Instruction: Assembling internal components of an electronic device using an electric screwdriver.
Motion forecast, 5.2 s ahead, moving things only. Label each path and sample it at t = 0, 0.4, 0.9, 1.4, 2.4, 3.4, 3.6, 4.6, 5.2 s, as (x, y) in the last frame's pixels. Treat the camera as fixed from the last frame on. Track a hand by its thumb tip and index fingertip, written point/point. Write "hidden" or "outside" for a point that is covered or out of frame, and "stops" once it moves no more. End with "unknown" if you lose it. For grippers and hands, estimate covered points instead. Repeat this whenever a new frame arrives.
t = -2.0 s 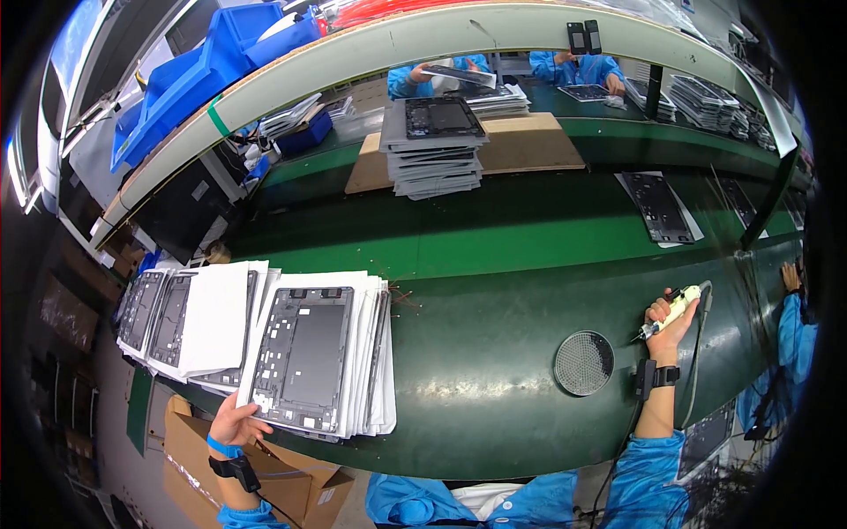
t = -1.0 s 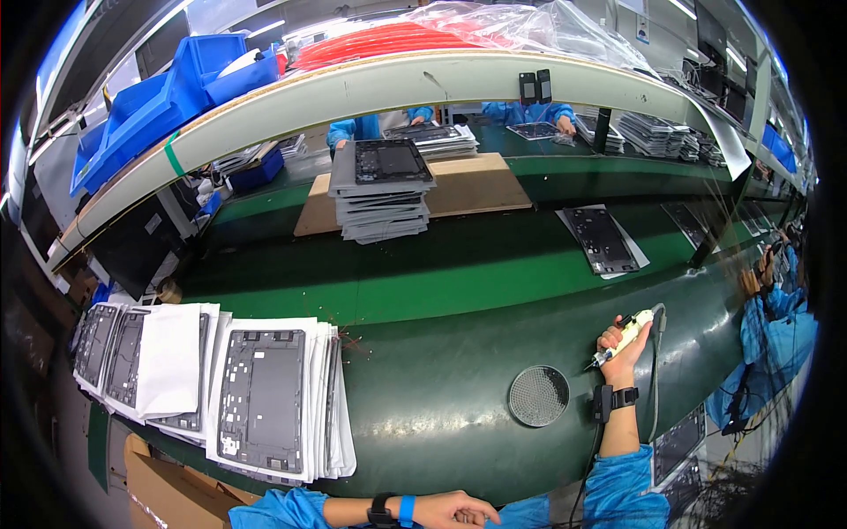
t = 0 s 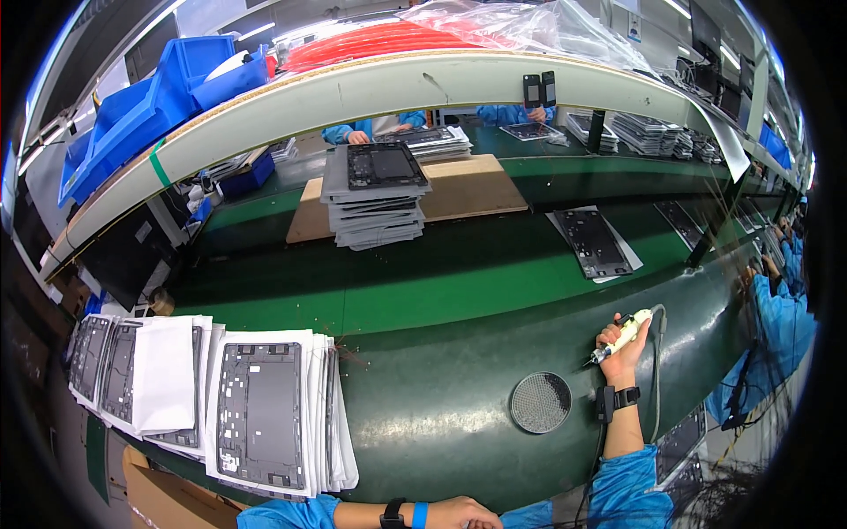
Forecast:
left hand: outside outside outside outside outside outside outside/(491, 528) outside/(493, 528) (486, 528)/(492, 528)

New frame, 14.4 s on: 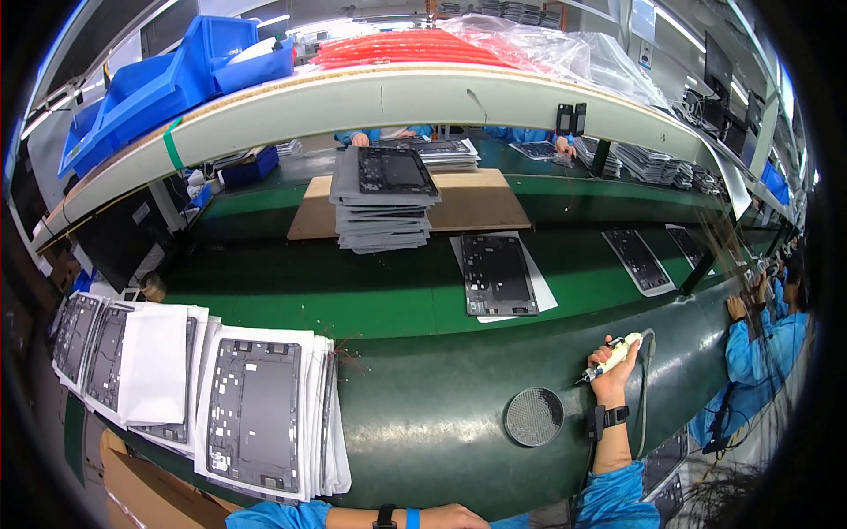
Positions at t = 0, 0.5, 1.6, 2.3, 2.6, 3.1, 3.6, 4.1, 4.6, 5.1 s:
dark tablet chassis on white sheet: (498, 275) (498, 275) (498, 275) (498, 275) (498, 275) (516, 277) (511, 275) (518, 357) (432, 459) (449, 451)
left hand: outside outside (484, 499)/(494, 495) (440, 323)/(439, 311) (446, 320)/(443, 316) (460, 318)/(457, 313) (460, 315)/(456, 315) (422, 416)/(427, 412) outside/(398, 517) (440, 520)/(432, 518)

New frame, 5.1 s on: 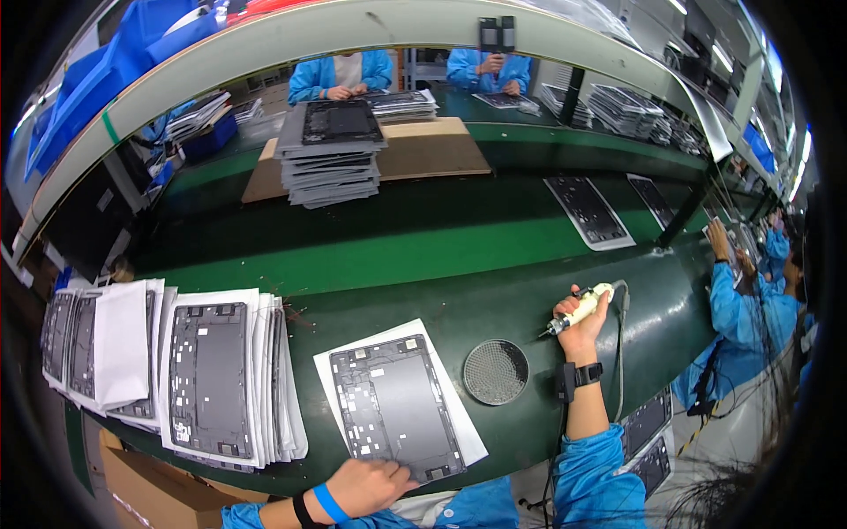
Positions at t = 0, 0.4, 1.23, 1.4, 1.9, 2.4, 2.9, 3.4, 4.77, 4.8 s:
cream electric screwdriver: (581, 308) (583, 308) (582, 309) (583, 309) (583, 309) (583, 309) (582, 310) (583, 309) (616, 313) (623, 320)
dark tablet chassis on white sheet: (396, 409) (397, 410) (410, 409) (412, 409) (409, 408) (409, 408) (407, 409) (405, 409) (423, 462) (424, 460)
left hand: (404, 485)/(397, 482) (415, 355)/(423, 341) (396, 350)/(397, 348) (399, 345)/(400, 343) (398, 351)/(396, 346) (397, 350)/(397, 345) (395, 349)/(393, 344) (390, 347)/(383, 341) (438, 406)/(426, 398) (441, 407)/(429, 400)

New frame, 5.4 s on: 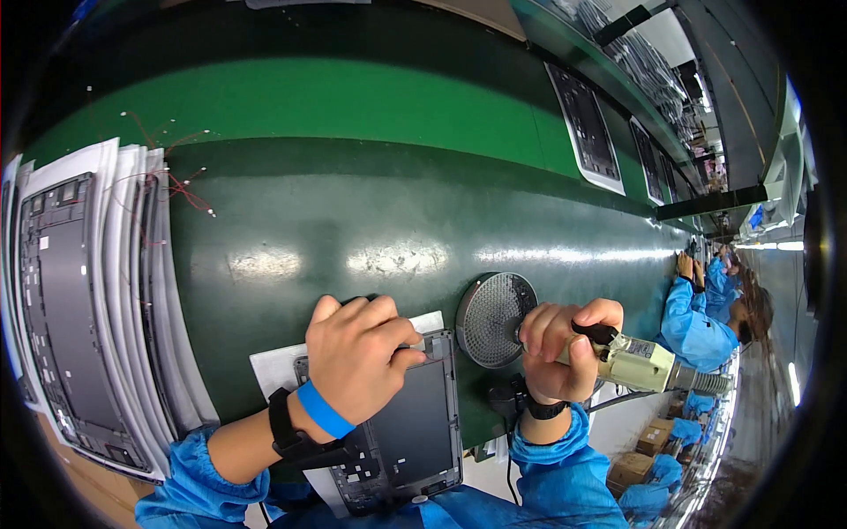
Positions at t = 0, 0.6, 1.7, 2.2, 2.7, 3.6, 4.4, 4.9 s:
cream electric screwdriver: (622, 360) (610, 356) (567, 397) (576, 393) (617, 371) (603, 372) (549, 409) (537, 410)
left hand: (420, 356)/(411, 349) (421, 356)/(410, 348) (419, 353)/(415, 351) (422, 353)/(417, 349) (416, 357)/(410, 350) (417, 359)/(412, 343) (403, 361)/(410, 343) (401, 358)/(410, 345)
right hand: (582, 344)/(587, 316) (568, 338)/(572, 316) (504, 382)/(514, 354) (515, 381)/(526, 351) (576, 353)/(582, 326) (555, 353)/(563, 325) (470, 390)/(488, 358) (454, 386)/(476, 357)

